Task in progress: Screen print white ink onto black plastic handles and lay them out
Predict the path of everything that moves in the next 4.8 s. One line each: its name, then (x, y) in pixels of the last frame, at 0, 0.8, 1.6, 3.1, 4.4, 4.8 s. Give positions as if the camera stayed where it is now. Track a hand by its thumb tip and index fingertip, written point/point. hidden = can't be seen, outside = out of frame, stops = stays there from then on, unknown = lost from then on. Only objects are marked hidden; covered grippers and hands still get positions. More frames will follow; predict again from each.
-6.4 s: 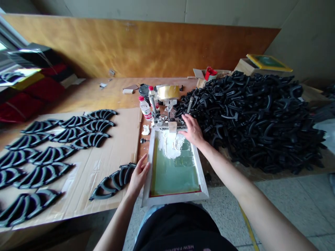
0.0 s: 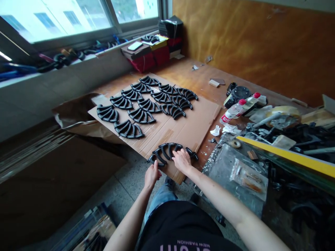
aluminium screen printing frame with yellow edge: (288, 158) (288, 158) (288, 158) (288, 158) (298, 210) (249, 197)
small ink-covered squeegee: (283, 143) (283, 143) (283, 143) (283, 143) (283, 143) (267, 165)
curved black plastic handle: (155, 162) (147, 142) hidden hidden hidden hidden
fan-shaped bunch of black handles: (167, 151) (164, 140) (165, 136) (170, 124) stops
left hand: (158, 160)/(160, 168) (159, 147)/(158, 147) (170, 148)/(168, 141) unknown
right hand: (172, 158)/(174, 156) (170, 152)/(170, 146) (171, 148)/(172, 145) (309, 211)/(311, 207) unknown

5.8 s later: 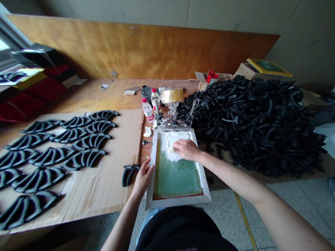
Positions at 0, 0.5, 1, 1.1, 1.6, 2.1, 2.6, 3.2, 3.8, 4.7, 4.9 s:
aluminium screen printing frame with yellow edge: (176, 166) (182, 137) (177, 137) (177, 137) (177, 137) (188, 135) (178, 166) (176, 165) (177, 168) (193, 137) (193, 137)
small ink-covered squeegee: (177, 148) (174, 121) (174, 121) (174, 121) (174, 121) (174, 121) (174, 121) (176, 154) (175, 132) (176, 120) (176, 120)
curved black plastic handle: hidden (179, 151) (157, 169) (148, 171) (118, 177) stops
curved black plastic handle: hidden hidden hidden hidden (196, 146) (174, 151) hidden hidden hidden (155, 169) (109, 182)
left hand: (155, 165)/(152, 160) (139, 136)/(144, 131) (157, 166)/(161, 171) unknown
right hand: (175, 151)/(172, 148) (194, 138)/(195, 138) (182, 161)/(179, 161) (206, 147)/(201, 146) (193, 147)/(194, 145) (177, 155)/(174, 153) (200, 134)/(199, 131) (180, 153)/(177, 154) (175, 134)/(172, 123) (164, 172)/(162, 171) (150, 188)/(145, 183)

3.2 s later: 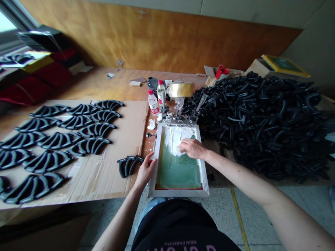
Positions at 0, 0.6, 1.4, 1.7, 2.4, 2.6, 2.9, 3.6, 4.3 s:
aluminium screen printing frame with yellow edge: (179, 159) (182, 162) (201, 132) stops
small ink-covered squeegee: (181, 148) (181, 126) (182, 114) stops
curved black plastic handle: (122, 167) (122, 167) (122, 167) (122, 167) (114, 165) (114, 165) (158, 169) (161, 171) (161, 171)
curved black plastic handle: hidden hidden (159, 161) (113, 170) (103, 175) stops
crumpled white wiping cloth: (151, 125) (151, 125) (151, 125) (151, 125) (151, 125) (151, 125) (146, 126) (157, 150) (179, 160)
left hand: (156, 159)/(155, 153) (154, 156)/(154, 150) (159, 163)/(165, 166) (116, 170)/(123, 178) (118, 167)/(117, 171) (120, 169)/(119, 174) (158, 175)/(158, 176) (149, 151)/(151, 149) (161, 165)/(159, 165)
right hand: (184, 147)/(181, 148) (180, 128)/(178, 117) (168, 165)/(165, 163) (153, 179)/(148, 174) unknown

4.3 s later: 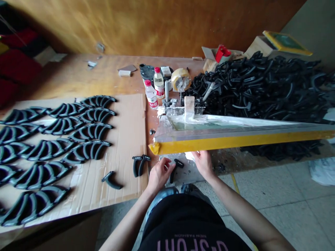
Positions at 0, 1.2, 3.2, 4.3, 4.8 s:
aluminium screen printing frame with yellow edge: (230, 134) (230, 134) (230, 134) (230, 134) (218, 148)
curved black plastic handle: (175, 169) (175, 168) (178, 170) (189, 140) hidden
crumpled white wiping cloth: (191, 155) (186, 168) (152, 113) stops
left hand: (173, 164)/(171, 163) (175, 171)/(173, 172) (173, 158)/(168, 159) (182, 170)/(178, 168) unknown
right hand: (189, 149)/(188, 147) (193, 168)/(186, 169) (229, 145)/(227, 141) (194, 143)/(189, 141) (182, 151)/(178, 140)

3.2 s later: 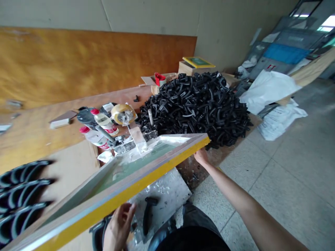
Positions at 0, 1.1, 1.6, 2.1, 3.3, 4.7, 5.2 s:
aluminium screen printing frame with yellow edge: (128, 178) (128, 178) (142, 191) (154, 203) (156, 191) (145, 171) (145, 171)
small ink-covered squeegee: (138, 138) (138, 138) (138, 138) (138, 138) (149, 171) (130, 144) (130, 144)
curved black plastic handle: (149, 213) (152, 169) hidden hidden hidden outside outside
left hand: (136, 203)/(133, 206) (150, 212)/(149, 209) unknown
right hand: (194, 152)/(192, 148) (159, 169)/(153, 170) (148, 184)/(140, 175) unknown

